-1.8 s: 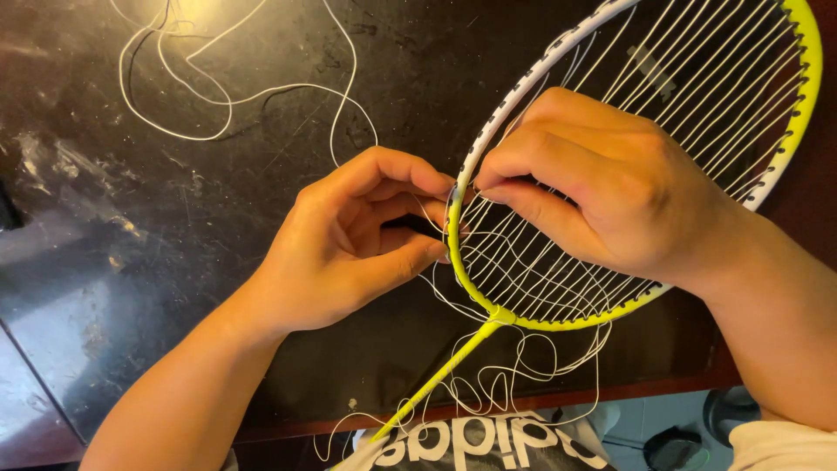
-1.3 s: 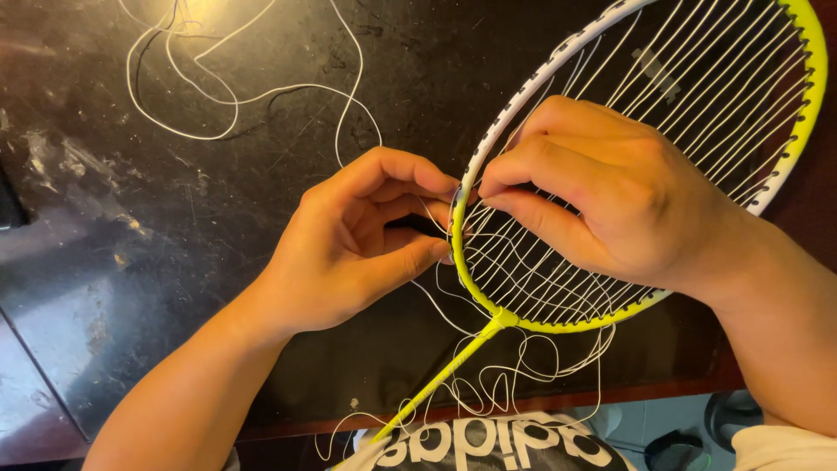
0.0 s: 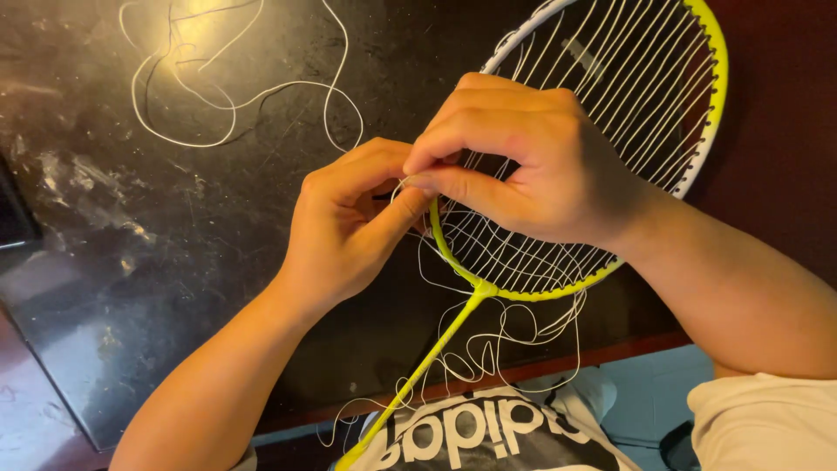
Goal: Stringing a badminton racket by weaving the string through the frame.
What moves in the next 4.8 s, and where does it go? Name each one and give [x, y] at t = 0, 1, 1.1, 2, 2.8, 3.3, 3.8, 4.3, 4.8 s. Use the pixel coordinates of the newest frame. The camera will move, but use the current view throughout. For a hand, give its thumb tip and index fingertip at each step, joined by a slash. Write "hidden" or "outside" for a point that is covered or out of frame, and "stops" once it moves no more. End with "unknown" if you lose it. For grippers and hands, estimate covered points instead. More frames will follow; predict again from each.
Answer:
yellow and white badminton racket: [484, 289] [451, 125] outside [483, 164] [577, 169] [565, 185] [611, 168] [626, 160] [615, 200]
long white racket string: [425, 222] [539, 298] [566, 277] [305, 311] [293, 283] [319, 459] [318, 308] [349, 259] [302, 262]
right hand: [422, 185]/[427, 167] outside unknown

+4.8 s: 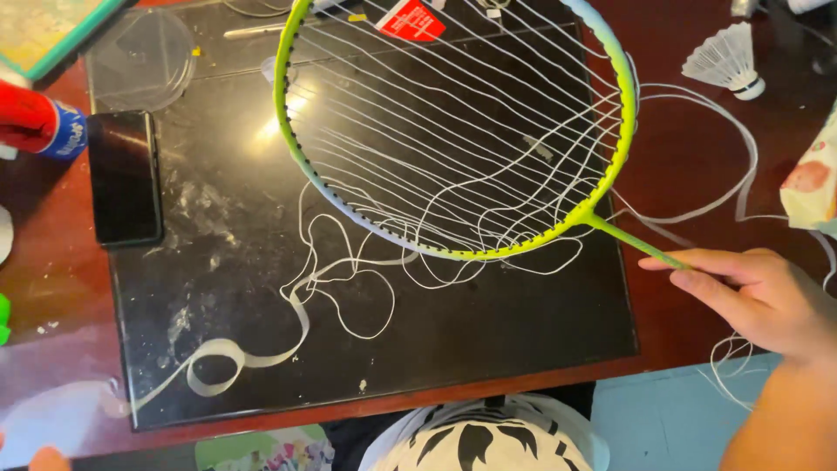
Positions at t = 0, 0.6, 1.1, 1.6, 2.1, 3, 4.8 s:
yellow and white badminton racket: [585, 215] [598, 207] [571, 202] [598, 169] [510, 258] [428, 254] [374, 243]
long white racket string: [340, 275] [401, 253] [398, 246] [416, 294] [343, 314] [485, 190] [460, 126]
left hand: [86, 448]/[84, 428] [461, 236]/[399, 271] [483, 243]/[452, 259] [363, 406]/[337, 440] [213, 436]/[173, 399] [161, 198]/[185, 229] [119, 194]/[146, 228]
right hand: [676, 278]/[649, 258] [688, 267]/[661, 242] [665, 273]/[645, 249] [686, 251]/[660, 233] [635, 248]/[617, 241] [771, 255]/[785, 210] [773, 122]/[782, 103]

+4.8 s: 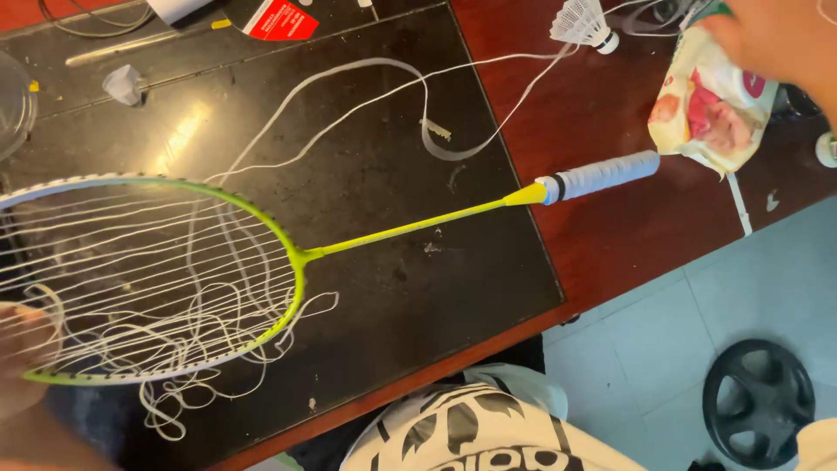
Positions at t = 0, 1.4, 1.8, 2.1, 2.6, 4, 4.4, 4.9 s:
yellow and white badminton racket: [301, 256] [465, 176] [468, 177] [476, 159] [463, 169] [461, 160] stops
long white racket string: [340, 124] [154, 326] [206, 303] [346, 331] hidden [346, 284] [302, 295] [318, 311]
left hand: outside/[26, 306] [197, 354]/[149, 349] [218, 316]/[184, 311] [308, 448]/[303, 455] unknown
right hand: [688, 45]/[696, 20] [495, 193]/[505, 194] [499, 191]/[509, 194] [510, 174]/[521, 182] [499, 183]/[503, 177] [497, 171]/[510, 171] [498, 176]/[505, 170] [495, 176]/[503, 174]

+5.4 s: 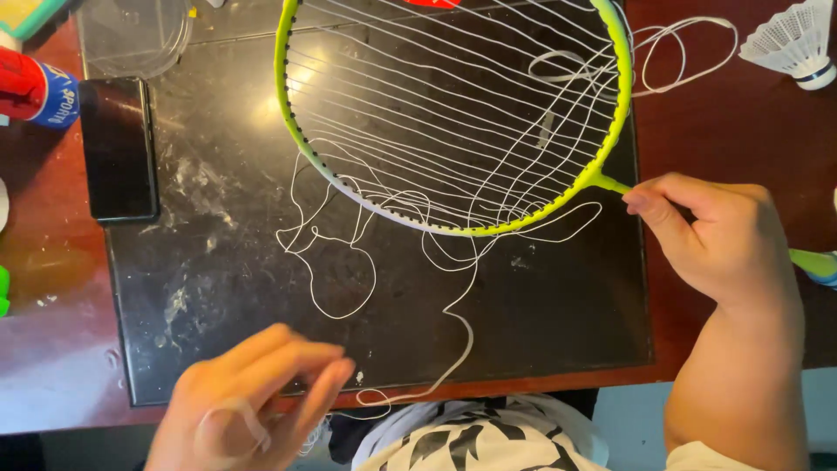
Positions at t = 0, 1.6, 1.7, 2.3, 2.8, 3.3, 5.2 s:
yellow and white badminton racket: [594, 177] [577, 195] [594, 179] [604, 157] [595, 162] [580, 171] [613, 147]
long white racket string: [451, 301] hidden [426, 297] [410, 308] [396, 276] [442, 299] [458, 298]
right hand: [637, 194]/[638, 192] [627, 201]/[630, 198] [632, 197]/[635, 192] [638, 173]/[646, 179] [630, 180]/[639, 182] [601, 186]/[638, 208] [625, 167]/[663, 190]

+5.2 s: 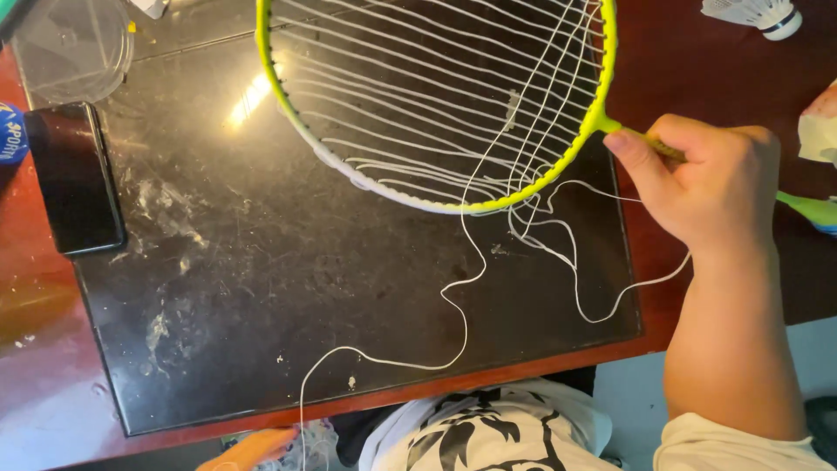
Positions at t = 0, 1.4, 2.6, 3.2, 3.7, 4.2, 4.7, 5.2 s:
yellow and white badminton racket: [598, 120] [589, 123] [586, 107] [598, 108] [567, 136] [624, 99] [563, 140] [569, 139]
long white racket string: [451, 290] [441, 291] [445, 292] [453, 265] [463, 232] [493, 262] [447, 308] [451, 308]
left hand: [275, 467]/[297, 442] [335, 457]/[344, 458] [399, 422]/[397, 433] unknown
right hand: [612, 139]/[651, 160] [606, 140]/[647, 156] [605, 123]/[647, 154] [617, 126]/[658, 151] [583, 151]/[626, 174] [642, 128]/[678, 163] [586, 151]/[632, 170] [588, 153]/[632, 172]

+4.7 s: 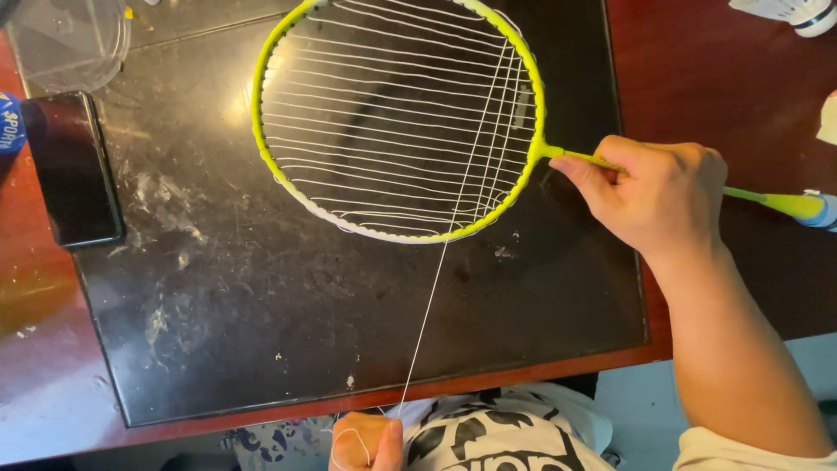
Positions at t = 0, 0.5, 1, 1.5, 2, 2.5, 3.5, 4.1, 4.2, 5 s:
yellow and white badminton racket: [540, 149] [547, 148] [538, 167] [531, 169] [512, 155] [511, 144] [513, 168] [514, 171] stops
long white racket string: [429, 307] [427, 313] [402, 299] [409, 296] [408, 289] [404, 274] [401, 280] [402, 287] [402, 286] [403, 300]
left hand: [394, 423]/[385, 448] [247, 321]/[279, 304] [450, 211]/[456, 239] [473, 224]/[490, 228] [482, 224]/[490, 231] [355, 269]/[371, 245] [244, 171]/[266, 212] stops
right hand: [562, 163]/[611, 182] [564, 165]/[611, 184] [556, 177]/[617, 193] [555, 179]/[603, 184] [512, 204]/[512, 188] [507, 204]/[518, 199] [532, 241]/[526, 228] [509, 255]/[511, 243] [513, 259]/[522, 248] [495, 250]/[494, 229]

